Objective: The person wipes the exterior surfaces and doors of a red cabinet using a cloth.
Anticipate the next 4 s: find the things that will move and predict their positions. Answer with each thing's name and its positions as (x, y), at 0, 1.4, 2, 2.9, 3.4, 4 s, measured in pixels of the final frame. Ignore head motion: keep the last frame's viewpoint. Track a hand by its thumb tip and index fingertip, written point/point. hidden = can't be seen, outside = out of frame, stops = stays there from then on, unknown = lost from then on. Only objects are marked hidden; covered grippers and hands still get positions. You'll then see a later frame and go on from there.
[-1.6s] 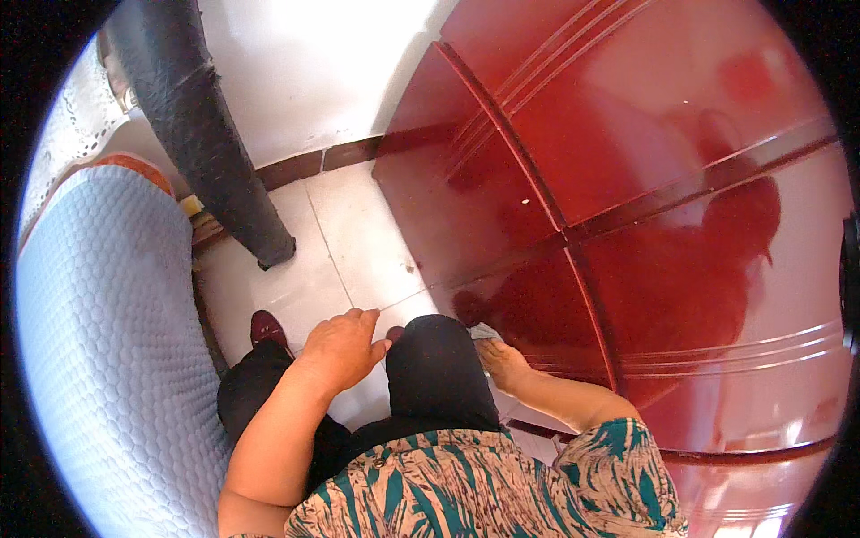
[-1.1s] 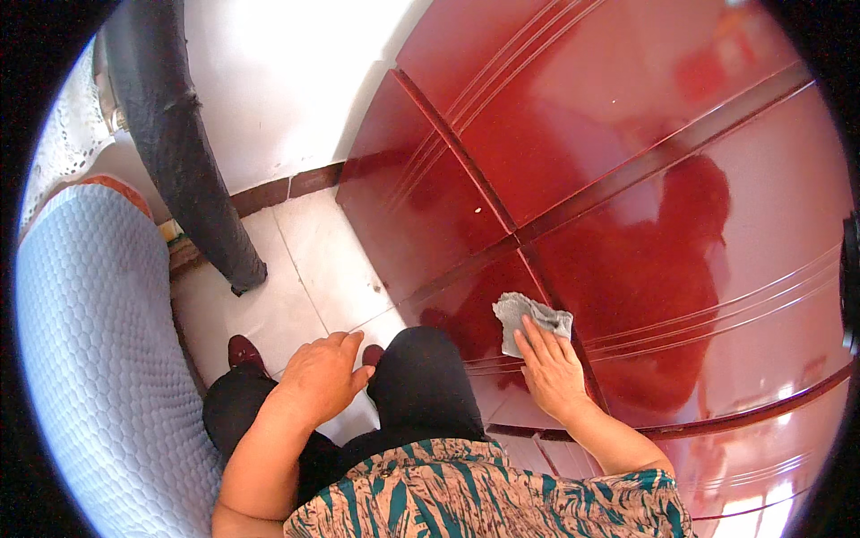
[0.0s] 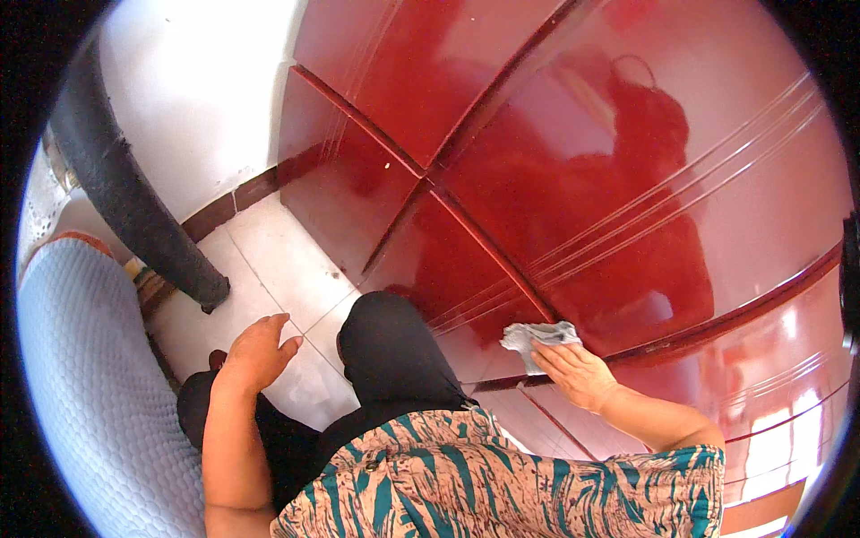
gray cleaning cloth: (537, 342) (454, 356) (437, 353) (439, 243) (455, 297) (379, 356)
left hand: (298, 340)/(284, 318) (287, 355)/(273, 338) (284, 360)/(268, 340) (291, 347)/(275, 328) (301, 341)/(287, 316) (350, 364)/(349, 347)
right hand: (559, 375)/(538, 351) (473, 380)/(457, 362) (451, 378)/(439, 363) (455, 286)/(439, 256) (488, 308)/(478, 287) (410, 342)/(392, 339)

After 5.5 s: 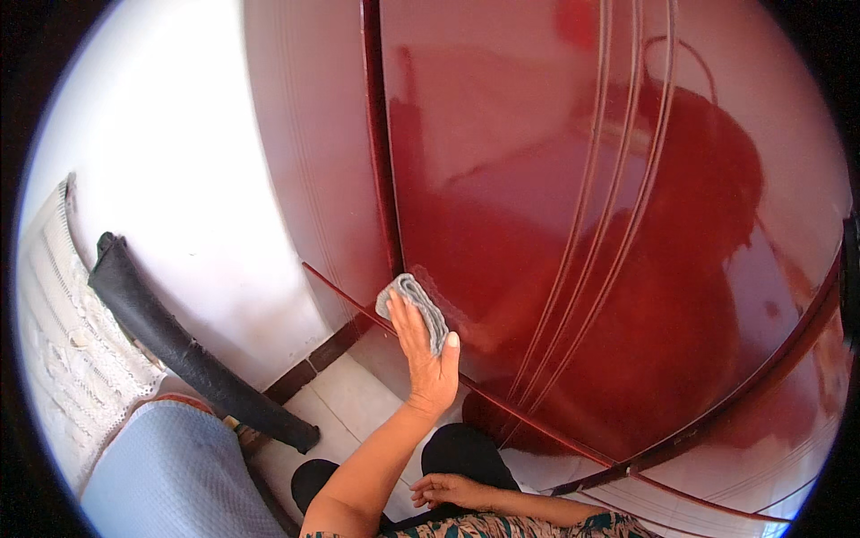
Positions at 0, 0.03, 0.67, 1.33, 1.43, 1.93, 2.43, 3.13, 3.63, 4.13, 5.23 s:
gray cleaning cloth: (414, 309) (417, 311) (517, 377) (620, 355) (544, 280) (661, 348) (406, 178) (478, 20) (576, 374) (389, 395) (295, 481)
left hand: (468, 344)/(421, 303) (461, 339)/(415, 299) (527, 409)/(535, 377) (610, 397)/(661, 373) (571, 338)/(585, 281) (652, 420)/(710, 377) (452, 184)/(389, 152) (554, 60)/outside (579, 411)/(611, 395) (369, 387)/(374, 374) (286, 477)/(296, 483)
right hand: (424, 490)/(411, 488) (423, 490)/(410, 489) (426, 496)/(412, 492) (430, 492)/(415, 487) (430, 489)/(414, 485) (423, 487)/(408, 484) (422, 488)/(409, 483) (421, 490)/(408, 484) (427, 489)/(413, 487) (427, 492)/(417, 487) (358, 478)/(358, 479)

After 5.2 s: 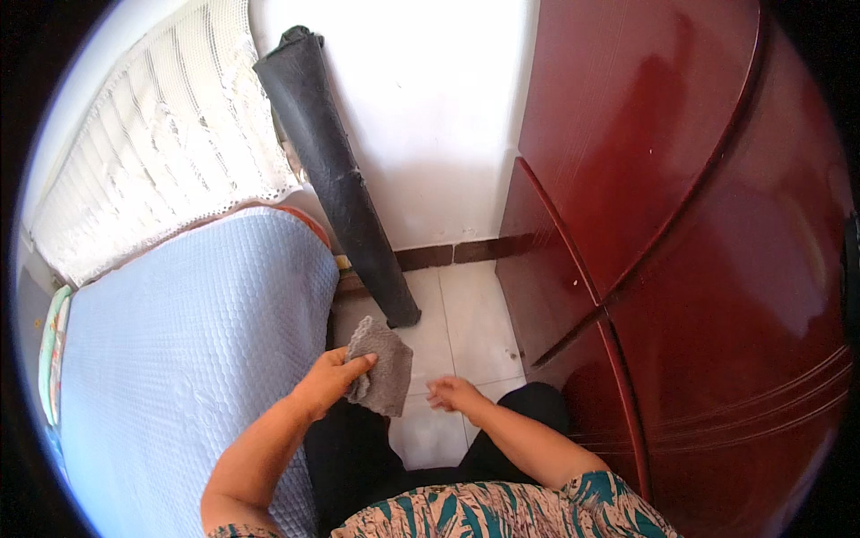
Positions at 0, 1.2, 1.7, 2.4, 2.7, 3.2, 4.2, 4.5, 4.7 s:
gray cleaning cloth: (379, 366) (306, 363) (293, 327) (350, 316) (405, 372) (344, 403) (347, 391) stops
left hand: (374, 359)/(377, 366) (287, 359)/(295, 356) (255, 323)/(263, 311) (340, 310)/(343, 314) (391, 365)/(396, 362) (326, 397)/(334, 392) (330, 387)/(335, 387) (335, 390)/(343, 386) (337, 392)/(344, 387)
right hand: (429, 389)/(426, 387) (433, 530)/(446, 536) (441, 380)/(445, 377) (465, 430)/(461, 422) (493, 476)/(485, 465) (481, 481)/(476, 470) (475, 469)/(476, 463) (498, 523)/(496, 511) (510, 535)/(506, 520)

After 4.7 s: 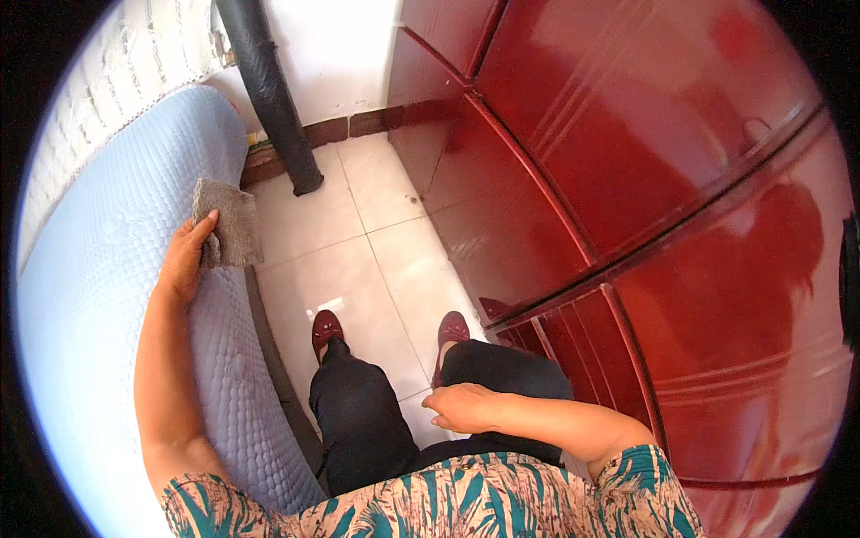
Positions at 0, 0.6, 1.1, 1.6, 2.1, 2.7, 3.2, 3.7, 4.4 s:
gray cleaning cloth: (227, 225) (222, 235) (226, 239) (387, 259) (515, 223) (526, 201) (450, 125) (475, 260) (456, 239)
left hand: (213, 214)/(225, 218) (209, 225)/(220, 226) (213, 228)/(223, 234) (378, 251)/(383, 258) (539, 245)/(508, 221) (552, 227)/(517, 201) (464, 128)/(447, 125) (483, 257)/(467, 256) (451, 216)/(467, 227)
right hand: (436, 422)/(429, 405) (435, 419)/(432, 403) (463, 396)/(461, 393) (433, 399)/(431, 387) (417, 394)/(402, 384) (425, 420)/(416, 407) (425, 410)/(423, 401) (426, 419)/(417, 409) (437, 405)/(433, 393)

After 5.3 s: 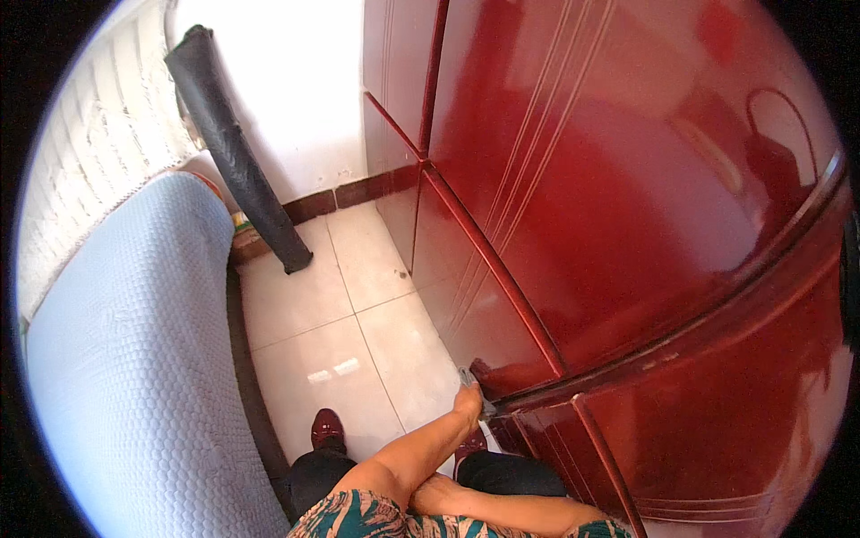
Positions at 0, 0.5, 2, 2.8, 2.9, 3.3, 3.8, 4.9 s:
gray cleaning cloth: (473, 390) (479, 385) (532, 366) (463, 259) (461, 275) (490, 377) (521, 400) (558, 477)
left hand: (470, 382)/(475, 384) (457, 376)/(472, 373) (451, 439)/(463, 429) (449, 467)/(463, 451) (446, 467)/(459, 451) (453, 459)/(466, 447) (428, 423)/(441, 413) (420, 435)/(430, 423)
right hand: (410, 506)/(403, 496) (411, 453)/(410, 434) (522, 402)/(516, 375) (453, 288)/(452, 266) (454, 306)/(454, 284) (488, 409)/(489, 394) (528, 437)/(527, 427) (555, 502)/(552, 483)

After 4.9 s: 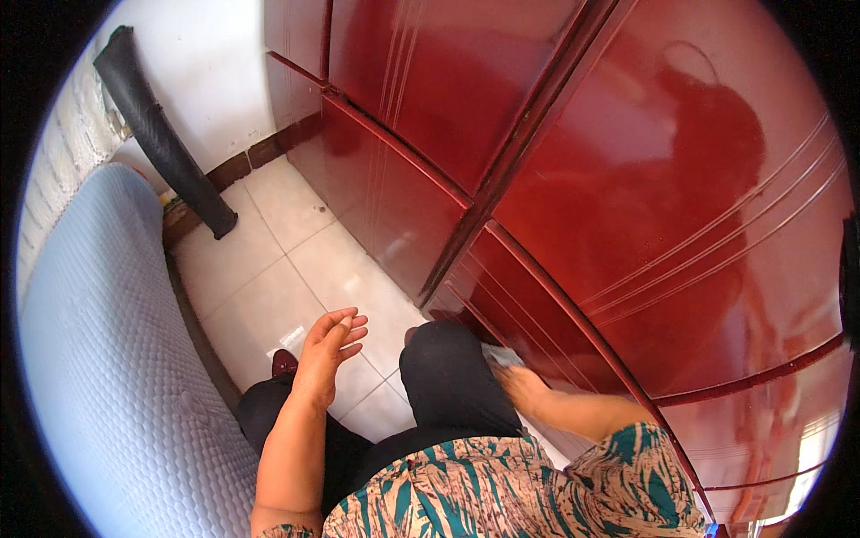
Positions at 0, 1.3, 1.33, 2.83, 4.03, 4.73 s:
gray cleaning cloth: (503, 358) (453, 334) (446, 327) (499, 406) (378, 308) (425, 246)
left hand: (346, 318)/(354, 311) (350, 329)/(357, 325) (348, 329)/(355, 324) (294, 313)/(299, 311) (358, 300)/(357, 292) (434, 254)/(422, 246)
right hand: (509, 383)/(499, 365) (464, 364)/(451, 349) (462, 360)/(448, 344) (522, 413)/(517, 412) (394, 293)/(382, 287) (355, 386)/(346, 377)

